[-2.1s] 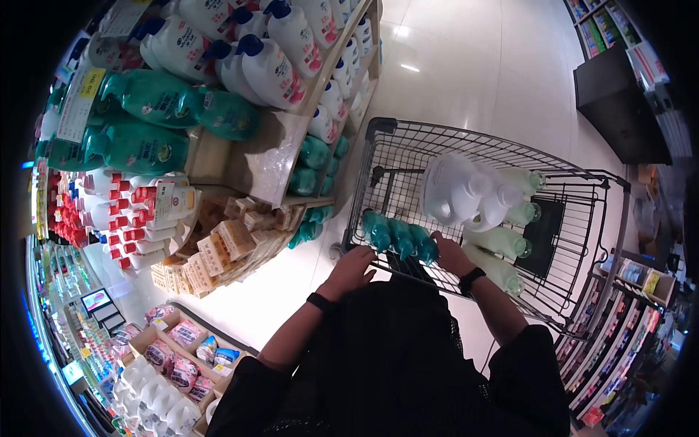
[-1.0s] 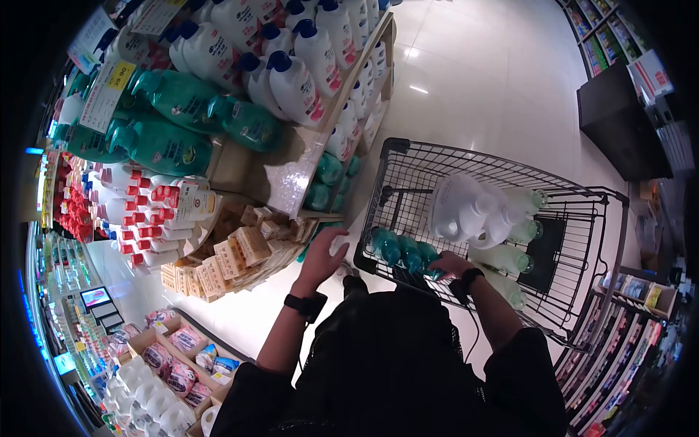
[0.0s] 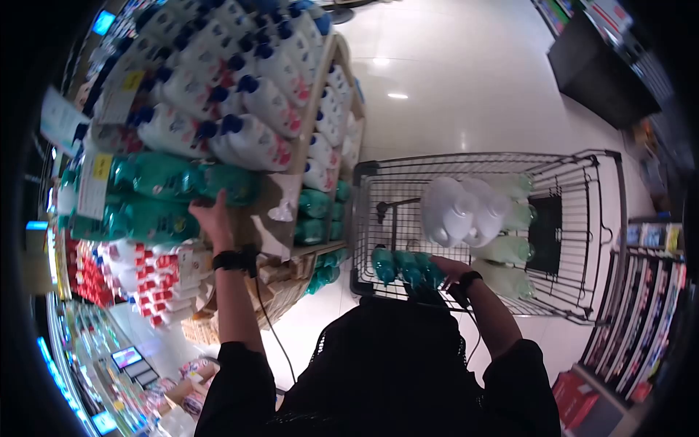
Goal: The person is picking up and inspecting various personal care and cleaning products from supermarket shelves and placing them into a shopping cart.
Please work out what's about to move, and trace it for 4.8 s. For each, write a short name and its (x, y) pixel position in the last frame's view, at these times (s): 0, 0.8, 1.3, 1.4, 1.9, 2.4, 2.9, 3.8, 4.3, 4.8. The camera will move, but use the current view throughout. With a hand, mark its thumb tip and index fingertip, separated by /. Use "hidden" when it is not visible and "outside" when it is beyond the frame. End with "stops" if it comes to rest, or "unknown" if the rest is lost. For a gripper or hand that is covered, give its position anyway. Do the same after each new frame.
teal pump shampoo bottle: (226, 184) (225, 189) (228, 284) (235, 322) (266, 324) (288, 314) (270, 320) (261, 334) (271, 325) (273, 324)
left hand: (222, 189)/(201, 195) (222, 187)/(204, 188) (220, 306)/(197, 271) (224, 350)/(197, 296) (197, 336)/(204, 299) (273, 377)/(238, 318) (284, 397)/(249, 330) (217, 358)/(245, 334) unknown
right hand: (427, 260)/(422, 263) (474, 270)/(482, 265) (348, 341)/(338, 279) (328, 372)/(290, 302) (319, 381)/(290, 331) (315, 386)/(300, 328) (288, 401)/(279, 322) (296, 390)/(287, 355) (299, 386)/(291, 350) (301, 386)/(293, 348)

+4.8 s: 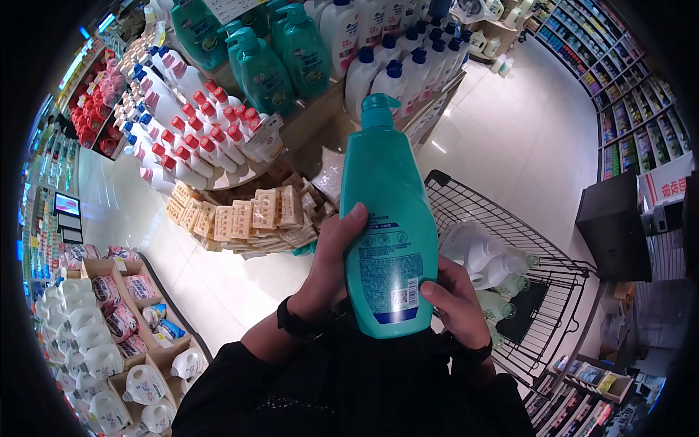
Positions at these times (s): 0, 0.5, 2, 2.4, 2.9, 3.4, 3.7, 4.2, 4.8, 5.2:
teal pump shampoo bottle: (388, 226) (389, 227) (433, 236) (477, 264) (498, 265) (474, 288) (460, 292) (443, 290) stops
right hand: (421, 288)/(406, 255) (416, 299)/(399, 255) (542, 229)/(523, 216) (509, 270)/(524, 254) (519, 283)/(532, 281) (485, 297)/(496, 297) (458, 299)/(467, 298) (444, 296)/(453, 298) (451, 288)/(456, 304) (457, 284)/(458, 303)

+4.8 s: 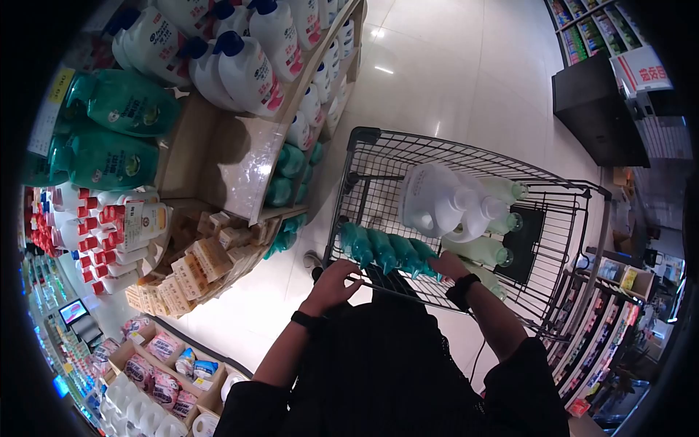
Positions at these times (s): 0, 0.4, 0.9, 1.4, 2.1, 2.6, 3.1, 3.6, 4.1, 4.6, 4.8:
teal pump shampoo bottle: (424, 257) (425, 257) (428, 257) (429, 259) (484, 51) stops
wire shopping cart: (464, 226) (464, 226) (464, 226) (464, 226) (476, 228) (480, 220) (495, 192) (507, 162) (512, 124) (509, 88) (507, 75)
left hand: (362, 282)/(359, 275) (363, 285)/(361, 272) (363, 285)/(359, 274) (361, 288)/(359, 280) (361, 286)/(361, 278) (368, 275)/(369, 268) (396, 246)/(390, 236) (416, 206)/(407, 200) (425, 164)/(417, 158) (438, 123)/(429, 115) (442, 109)/(431, 99)
right hand: (428, 257)/(440, 272) (433, 251)/(442, 269) (431, 265)/(442, 268) (436, 257)/(445, 267) (453, 302)/(455, 305) (456, 290)/(460, 294) (481, 258)/(482, 264) (495, 218)/(498, 224) (504, 175)/(507, 180) (510, 136)/(512, 140) (511, 123)/(513, 128)

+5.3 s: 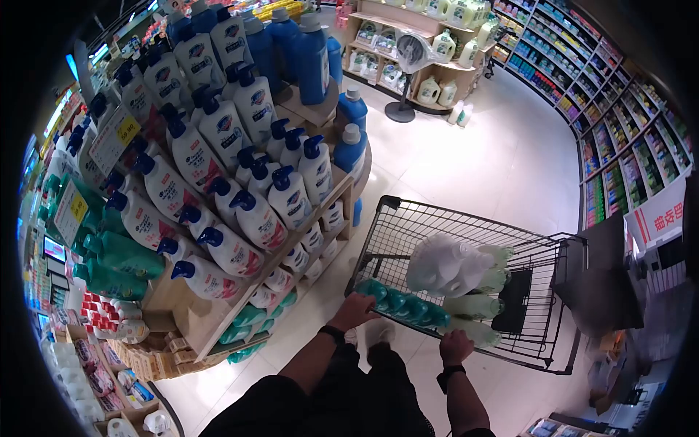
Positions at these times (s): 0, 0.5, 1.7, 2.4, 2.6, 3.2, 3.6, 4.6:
wire shopping cart: (467, 282) (482, 258) (479, 229) (474, 227) (474, 222) (484, 188) stops
white Safeguard pump bottle: (291, 201) (291, 201) (294, 194) (291, 171) (295, 161) (397, 153) (412, 146) (415, 140)
left hand: (379, 317)/(371, 307) (398, 296)/(390, 288) (289, 182)/(277, 174) (287, 161)/(270, 154) (288, 148)/(270, 142) (402, 132)/(383, 113) (401, 147)/(380, 133) (423, 169)/(411, 160)
right hand: (449, 334)/(451, 338) (468, 312)/(469, 315) (480, 274)/(482, 280) (478, 275)/(482, 280) (481, 274)/(485, 275) (404, 201)/(383, 172) (419, 185)/(403, 176) (434, 165)/(434, 163)

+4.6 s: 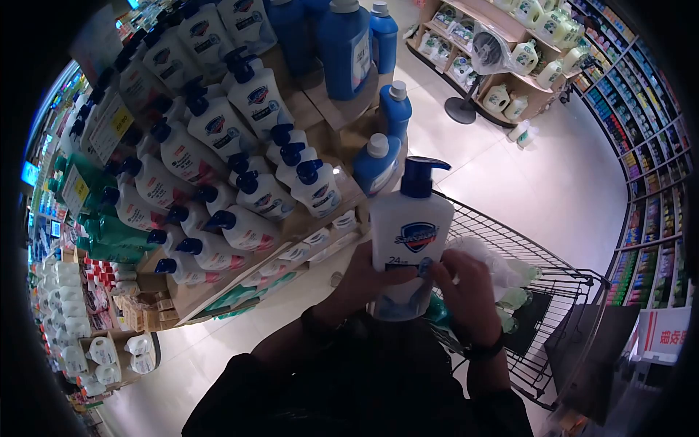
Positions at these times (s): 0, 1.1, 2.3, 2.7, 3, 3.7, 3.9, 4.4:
white Safeguard pump bottle: (406, 249) (426, 246) (406, 255) stops
white Safeguard pump bottle: (317, 189) (317, 189) (317, 189) (319, 184) (327, 197) (294, 214) (291, 213) (299, 225)
left hand: (414, 272)/(411, 243) (380, 279)/(374, 259) (310, 219)/(288, 206) (326, 192)/(298, 175) (328, 193)/(306, 178) (304, 220)/(276, 208) (300, 222)/(272, 212) (297, 234)/(269, 217)
right hand: (433, 267)/(439, 256) (432, 246)/(441, 237) (412, 263)/(422, 239) (444, 284)/(443, 280) (391, 381)/(373, 362) (380, 423)/(419, 414) outside outside

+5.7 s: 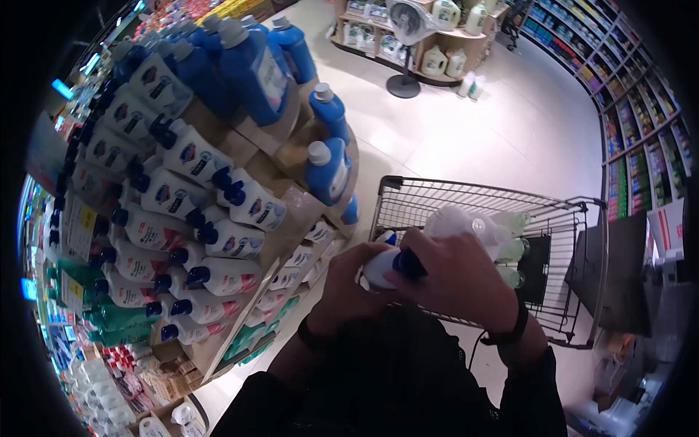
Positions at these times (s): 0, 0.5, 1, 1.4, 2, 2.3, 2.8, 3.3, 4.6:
white Safeguard pump bottle: (387, 270) (421, 244) (424, 227) (424, 253) (463, 255) (448, 236) (411, 243) (405, 242) (398, 254)
left hand: (402, 286)/(389, 243) (400, 283)/(387, 246) (409, 260)/(393, 225) (399, 299)/(409, 264) (399, 271)/(395, 249) (369, 278)/(357, 254) (361, 292)/(353, 279) stops
right hand: (396, 268)/(411, 241) (448, 179)/(456, 187) (456, 205)/(470, 196) (460, 216)/(461, 209) (485, 248)/(484, 242) (455, 238)/(459, 239) (420, 241)/(425, 245) (420, 243)/(422, 243) (398, 246)/(402, 255)

